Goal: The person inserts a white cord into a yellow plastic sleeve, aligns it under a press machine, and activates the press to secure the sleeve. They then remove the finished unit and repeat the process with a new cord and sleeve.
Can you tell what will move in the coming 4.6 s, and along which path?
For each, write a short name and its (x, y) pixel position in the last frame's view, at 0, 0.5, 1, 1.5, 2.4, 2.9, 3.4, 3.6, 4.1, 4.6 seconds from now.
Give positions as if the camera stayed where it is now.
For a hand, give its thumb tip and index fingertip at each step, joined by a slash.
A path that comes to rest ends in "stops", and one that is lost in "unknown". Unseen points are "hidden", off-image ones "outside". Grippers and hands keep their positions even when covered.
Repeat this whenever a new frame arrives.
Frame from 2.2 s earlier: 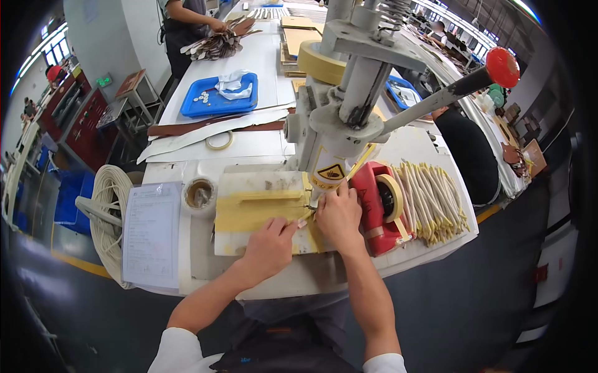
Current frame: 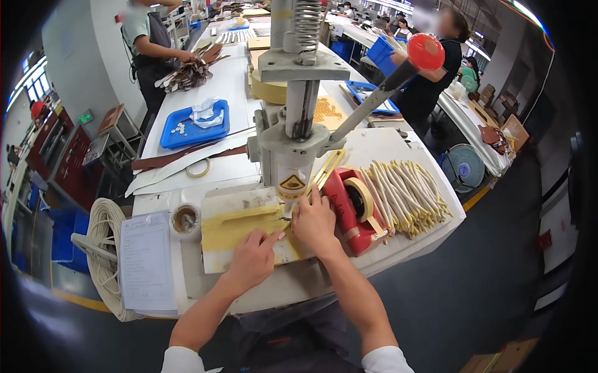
press lever with red knob: (381, 95) (381, 95) (381, 95) (381, 95) (381, 95) (381, 95) (373, 92) (365, 94) stops
right hand: (297, 210)/(304, 202) (293, 210)/(300, 198) (294, 210)/(300, 194) (297, 209)/(304, 202) (302, 211)/(308, 202) (302, 213)/(307, 201) (466, 40)/(421, 26) (426, 13)/(407, 30) (431, 16)/(415, 33) (435, 18)/(421, 38)

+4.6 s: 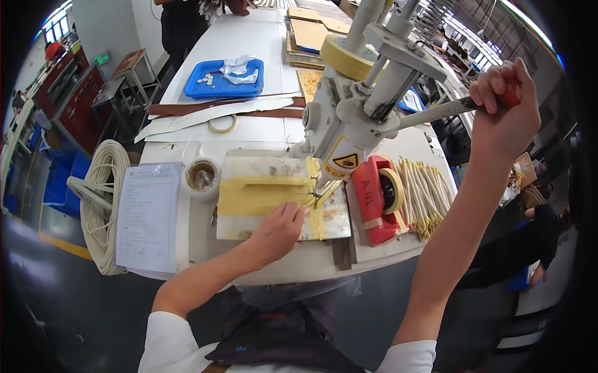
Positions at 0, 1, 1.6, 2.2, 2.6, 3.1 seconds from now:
press lever with red knob: (458, 106) (468, 151) (483, 116) stops
white cord: (307, 204) (297, 202) (290, 204) (279, 196) (278, 201) (280, 203)
left hand: (290, 228)/(304, 208) (282, 218)/(293, 200) (288, 212)/(283, 210) (272, 207)/(272, 201) (275, 211)/(276, 204) (277, 213)/(278, 203)
right hand: (521, 66)/(506, 75) (522, 147)/(497, 139) (333, 209)/(333, 201) (305, 196)/(306, 191) (310, 198)/(311, 191) (316, 201)/(317, 197)

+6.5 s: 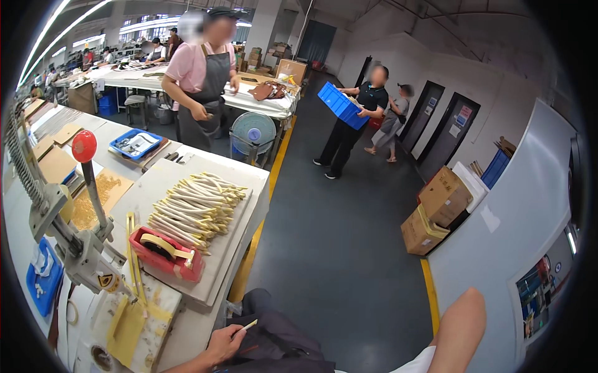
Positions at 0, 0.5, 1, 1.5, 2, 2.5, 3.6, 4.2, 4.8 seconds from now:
white cord: (245, 327) (246, 327) (246, 327) (246, 328) (214, 360) (240, 316) (248, 320) (259, 319) (246, 343)
left hand: (247, 333)/(244, 329) (244, 332)/(242, 328) (243, 332)/(242, 329) (249, 333)/(245, 333) (227, 366)/(214, 361) (249, 316)/(237, 320) (257, 336)/(254, 340) (259, 321)/(252, 322) (242, 355)/(240, 354)

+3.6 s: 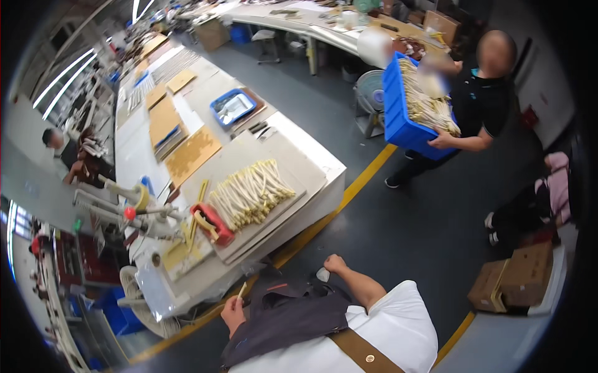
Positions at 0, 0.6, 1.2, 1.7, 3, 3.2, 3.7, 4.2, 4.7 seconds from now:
white cord: (241, 293) (234, 301) (238, 301) (222, 306) (204, 300) (205, 293) (203, 299) stops
left hand: (236, 306)/(236, 306) (232, 303)/(231, 300) (229, 307)/(231, 305) (216, 311)/(220, 311) (203, 304)/(203, 301) (201, 299)/(203, 297) (202, 305)/(206, 303) stops
right hand: (318, 274)/(319, 274) (240, 304)/(236, 298) (241, 300)/(241, 298) (225, 305)/(222, 301) (204, 300)/(202, 297) (206, 296)/(200, 285) (203, 297)/(199, 294) stops

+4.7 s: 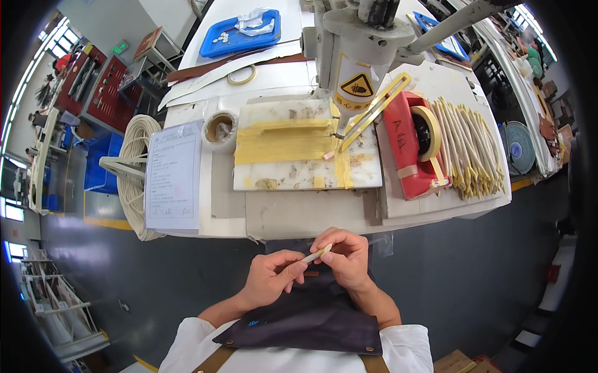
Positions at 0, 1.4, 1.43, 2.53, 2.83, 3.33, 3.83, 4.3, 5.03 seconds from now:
white cord: (315, 256) (279, 166) (278, 166) (279, 167) (280, 167) (281, 162) (331, 211) (360, 199) (386, 229)
piece of yellow masking tape: hidden hidden hidden hidden hidden hidden hidden (433, 185) (345, 262)
left hand: (302, 264)/(306, 261) (232, 175)/(232, 169) (233, 175)/(232, 168) (231, 174)/(231, 171) (231, 174)/(231, 171) (229, 176)/(230, 174) (280, 246)/(287, 245) (302, 235)/(308, 235) (332, 250)/(340, 241)
right hand: (322, 255)/(318, 244) (333, 171)/(332, 162) (333, 171)/(332, 162) (332, 170)/(332, 162) (333, 172)/(332, 159) (445, 165)/(445, 155) (439, 161)/(432, 165) (433, 193)/(429, 204) (347, 262)/(352, 262)

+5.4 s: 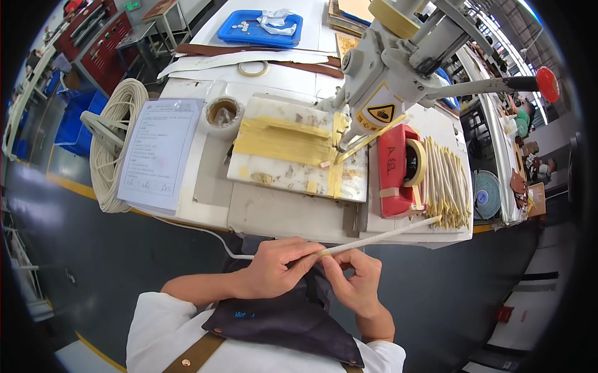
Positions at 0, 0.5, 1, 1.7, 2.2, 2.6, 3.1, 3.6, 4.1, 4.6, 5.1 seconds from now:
white cord: (369, 241) (379, 268) (394, 267) (383, 271) (371, 269) (376, 271) (365, 256) (347, 232) (325, 180) (318, 166) (317, 165)
piece of yellow masking tape: (324, 253) (324, 270) (337, 273) (336, 279) (326, 268) (321, 278) (316, 268) (305, 261) (308, 191) (325, 163) (332, 159)
left hand: (315, 257)/(324, 247) (324, 262)/(322, 266) (331, 284)/(329, 273) (325, 284)/(329, 270) (312, 272)/(319, 262) (316, 274)/(312, 290) (311, 275)/(310, 266) (294, 262)/(297, 274) (262, 226)/(262, 218) (284, 189)/(287, 180) (277, 190)/(286, 176)
right hand: (324, 258)/(331, 261) (321, 273)/(332, 269) (342, 266)/(344, 263) (338, 276)/(346, 248) (325, 273)/(329, 263) (319, 279)/(325, 272) (314, 279)/(315, 264) (320, 252)/(305, 252) (335, 170)/(333, 166) (350, 147)/(365, 134) (353, 149)/(358, 151)

